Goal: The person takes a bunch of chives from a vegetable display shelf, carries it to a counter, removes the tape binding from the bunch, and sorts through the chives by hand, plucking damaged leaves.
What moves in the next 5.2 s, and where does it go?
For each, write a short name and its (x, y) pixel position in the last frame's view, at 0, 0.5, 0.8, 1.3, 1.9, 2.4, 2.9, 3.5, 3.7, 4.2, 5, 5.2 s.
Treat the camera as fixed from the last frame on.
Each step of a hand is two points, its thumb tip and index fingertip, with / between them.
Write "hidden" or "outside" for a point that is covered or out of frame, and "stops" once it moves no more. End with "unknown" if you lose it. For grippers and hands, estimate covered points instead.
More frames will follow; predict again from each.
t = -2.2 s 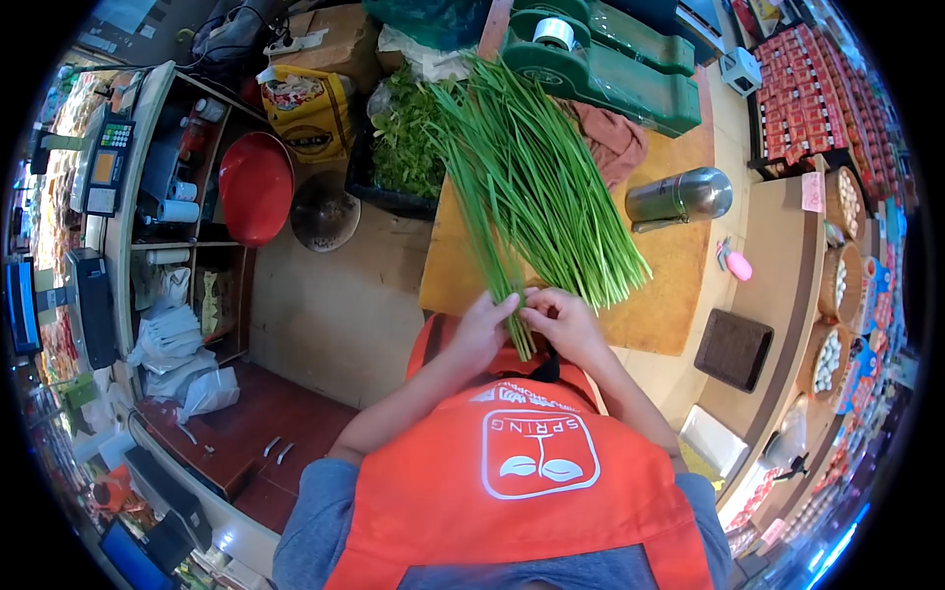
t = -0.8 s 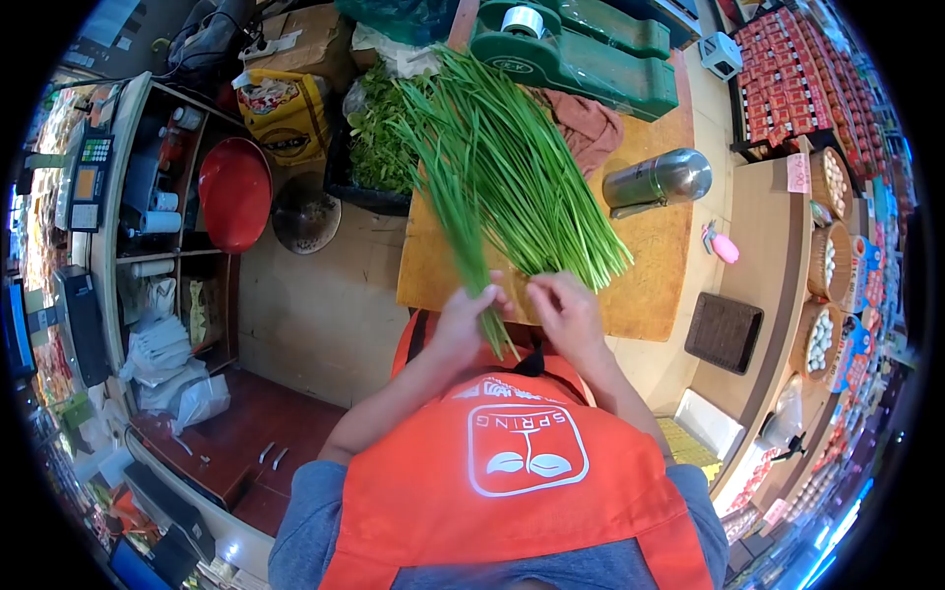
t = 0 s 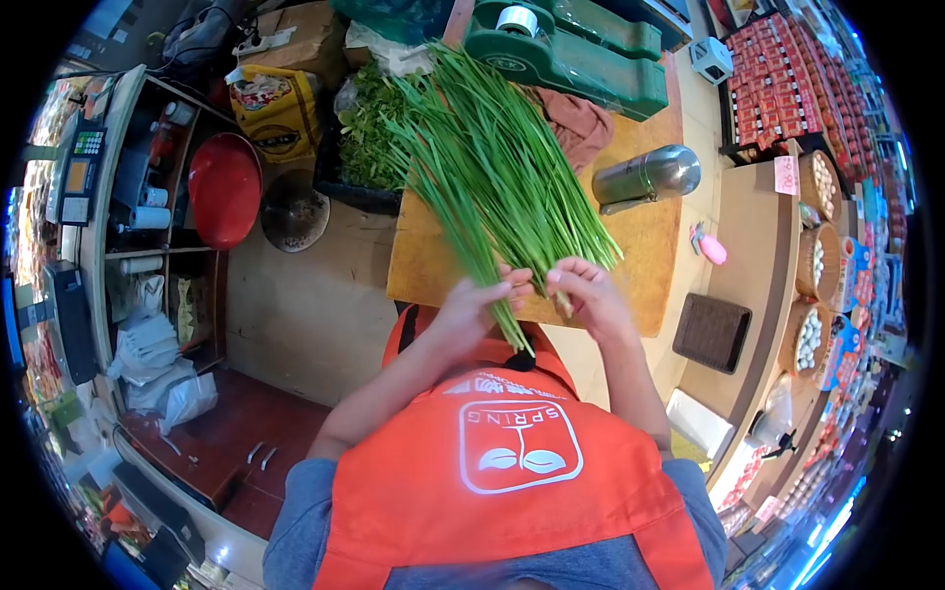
small bunch of green chives: (465, 236) (467, 237) (462, 235) (458, 230) (431, 217) (315, 222) (256, 207) (275, 180) (281, 173) (301, 165) stops
left hand: (505, 283)/(509, 266) (506, 280)/(511, 263) (504, 289)/(505, 282) (491, 284)/(494, 271) (463, 279)/(458, 277) (337, 280)/(348, 280) (289, 258)/(300, 249) (305, 253)/(315, 252) (313, 258)/(319, 249) (326, 253)/(337, 262) (334, 263)/(341, 262) (334, 257)/(344, 258)
right hand: (554, 274)/(555, 275) (515, 296)/(517, 295) (523, 283)/(523, 282) (504, 296)/(504, 294) (466, 197)/(469, 207) (360, 115)/(371, 114) (258, 209)/(281, 211) (263, 147)/(275, 151) (281, 143)/(282, 149) (303, 133)/(308, 132) (325, 137)/(325, 118) (318, 119)/(317, 105)

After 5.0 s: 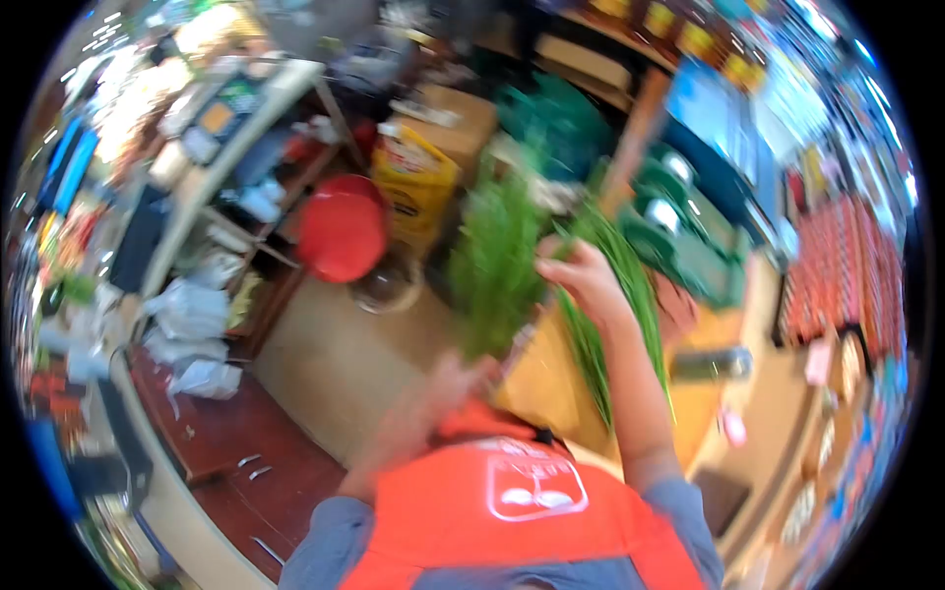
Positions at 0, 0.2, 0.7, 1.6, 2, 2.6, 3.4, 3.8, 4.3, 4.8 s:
small bunch of green chives: (492, 273) (512, 280) (493, 272) (488, 273) (448, 238) (500, 266) (537, 331) (542, 335) (545, 337) (579, 358)
left hand: (489, 360)/(490, 360) (496, 357)/(500, 360) (483, 350)/(480, 365) (497, 307)/(508, 311) (498, 268)/(501, 260) (522, 303)/(522, 300) (561, 376)/(560, 378) (571, 384)/(569, 381) (578, 392)/(573, 381) (593, 402)/(593, 395)
right hand: (543, 271)/(544, 255) (550, 258)/(549, 246) (531, 241)/(535, 234) (487, 276)/(474, 295) (574, 302)/(541, 294) (607, 405)/(613, 400) (609, 428)/(622, 422) (611, 422)/(612, 425) (589, 427)/(602, 423) (581, 429)/(576, 428)

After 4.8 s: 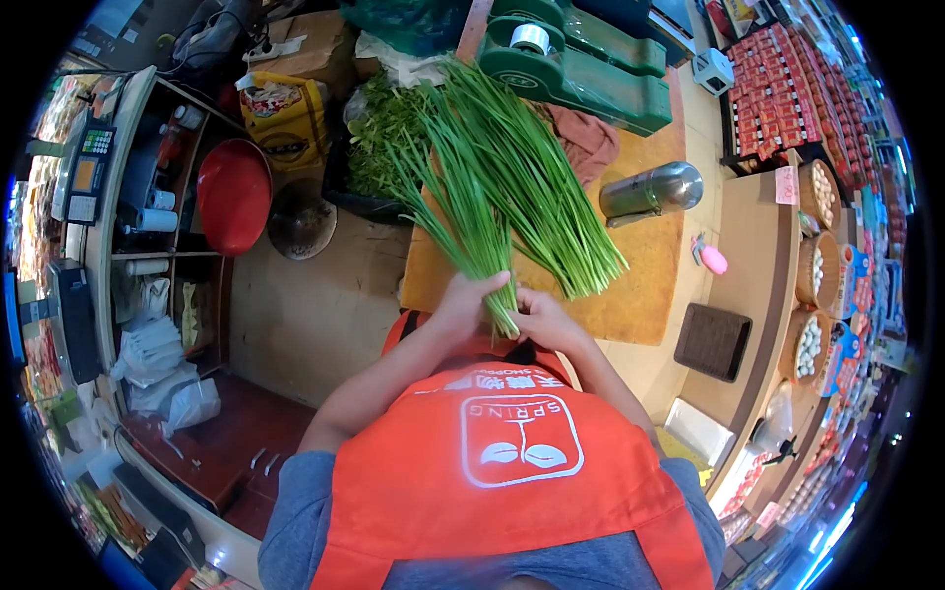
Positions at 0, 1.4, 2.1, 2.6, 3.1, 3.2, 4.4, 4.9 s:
small bunch of green chives: (468, 229) (466, 223) (464, 224) (460, 223) (457, 222) (454, 220) (330, 168) (501, 199)
left hand: (504, 276)/(504, 267) (505, 277)/(502, 253) (499, 277)/(501, 255) (488, 277)/(494, 258) (492, 281)/(493, 262) (489, 281)/(488, 264) (361, 226)/(379, 218) (553, 260)/(544, 244)
right hand: (501, 313)/(498, 311) (516, 246)/(513, 244) (512, 251)/(511, 250) (511, 264)/(510, 250) (528, 302)/(532, 283) (539, 293)/(540, 268) (542, 250)/(550, 249) (577, 232)/(571, 222)

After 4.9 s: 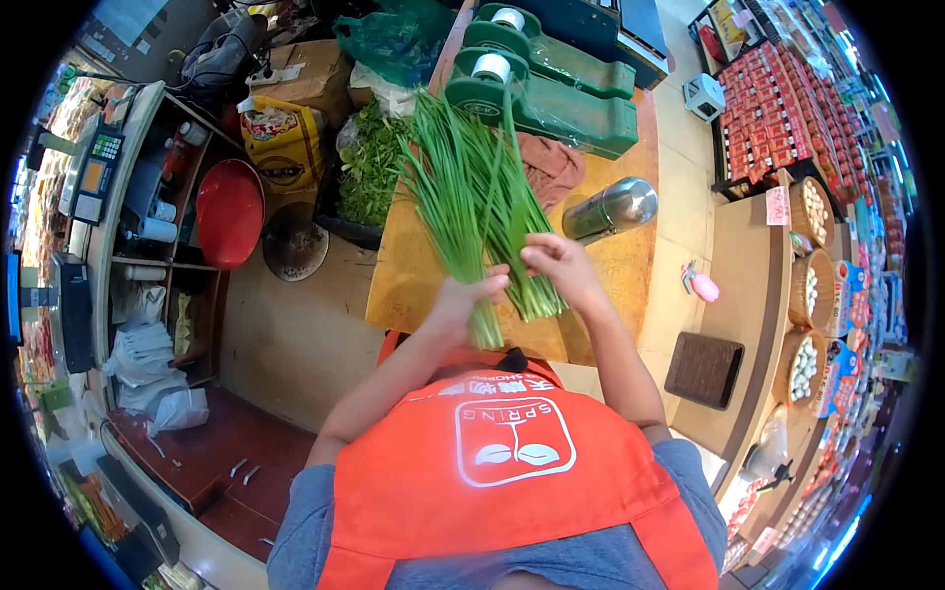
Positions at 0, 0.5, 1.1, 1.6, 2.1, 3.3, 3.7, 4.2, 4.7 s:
small bunch of green chives: (453, 221) (446, 238) (424, 231) (441, 243) (450, 235) (431, 223) (430, 231) (427, 241) (451, 245)
left hand: (501, 279)/(497, 265) (498, 280)/(493, 275) (483, 281)/(470, 276) (492, 286)/(493, 270) (493, 284)/(496, 265) (456, 283)/(457, 278) (460, 280)/(456, 280) (473, 294)/(471, 286) (489, 294)/(491, 285)
right hand: (527, 252)/(523, 243) (516, 308)/(535, 306) (628, 267)/(607, 285) (516, 314)/(521, 300) (530, 307)/(523, 314) (626, 295)/(602, 291) (512, 322)/(526, 311) (523, 307)/(516, 314) (523, 298)/(511, 301)

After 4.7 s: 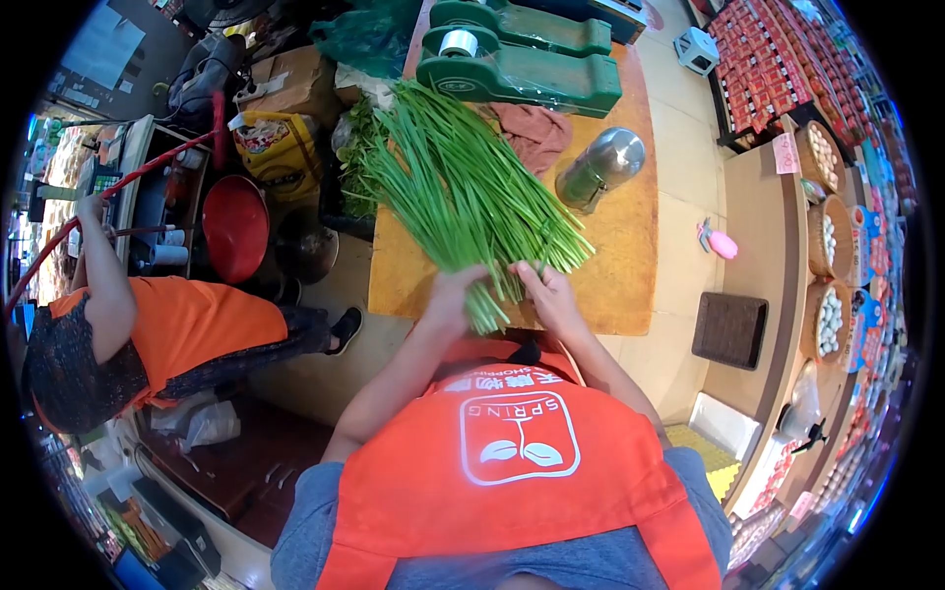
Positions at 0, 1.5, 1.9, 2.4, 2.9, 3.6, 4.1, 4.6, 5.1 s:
small bunch of green chives: (440, 224) (399, 221) (383, 223) (299, 244) (298, 206) (340, 190) (365, 195) (321, 190) (339, 201)
left hand: (485, 268)/(487, 259) (458, 257)/(455, 246) (422, 264)/(427, 246) (326, 267)/(334, 255) (323, 225)/(329, 216) (362, 219)/(368, 212) (392, 240)/(399, 231) (372, 240)/(376, 223) (379, 243)/(382, 227)
right hand: (519, 268)/(507, 273) (499, 279)/(497, 274) (528, 247)/(528, 247) (333, 128)/(343, 125) (409, 185)/(424, 188) (507, 282)/(515, 272) (436, 267)/(435, 239) (405, 260)/(409, 251) (387, 257)/(393, 243)

